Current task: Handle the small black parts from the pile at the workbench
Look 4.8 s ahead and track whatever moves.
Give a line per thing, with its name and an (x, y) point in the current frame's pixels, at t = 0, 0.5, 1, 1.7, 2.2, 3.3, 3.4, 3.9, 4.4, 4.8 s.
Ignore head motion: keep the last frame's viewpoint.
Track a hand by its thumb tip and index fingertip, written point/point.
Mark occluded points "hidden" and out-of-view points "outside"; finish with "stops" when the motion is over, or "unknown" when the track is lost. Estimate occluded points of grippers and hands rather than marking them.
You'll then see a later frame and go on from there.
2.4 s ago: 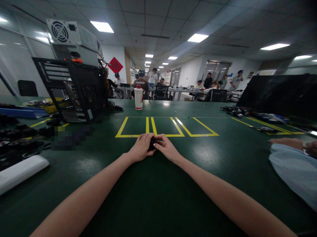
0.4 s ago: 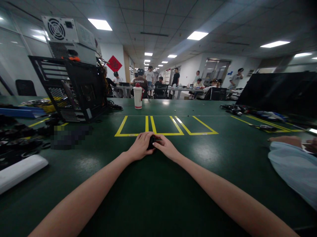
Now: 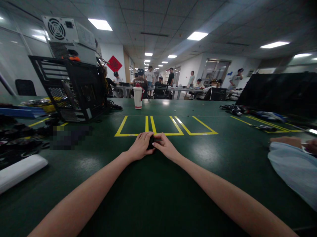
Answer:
left hand: (154, 149)/(156, 134) (153, 149)/(156, 134) (153, 148)/(155, 134) (151, 152)/(153, 137) (149, 153)/(151, 137) stops
right hand: (154, 144)/(154, 138) (154, 144)/(154, 139) (154, 145)/(154, 139) (152, 148)/(151, 142) stops

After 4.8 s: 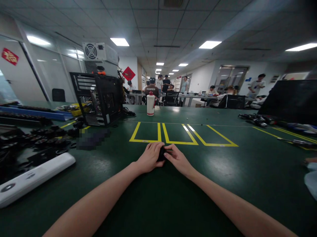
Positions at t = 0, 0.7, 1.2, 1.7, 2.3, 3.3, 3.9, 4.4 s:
left hand: (163, 161)/(166, 145) (163, 161)/(166, 145) (163, 160)/(166, 146) (163, 160)/(166, 146) (163, 160)/(166, 146) (163, 160)/(166, 146) (163, 160)/(166, 146) (164, 150)/(161, 142)

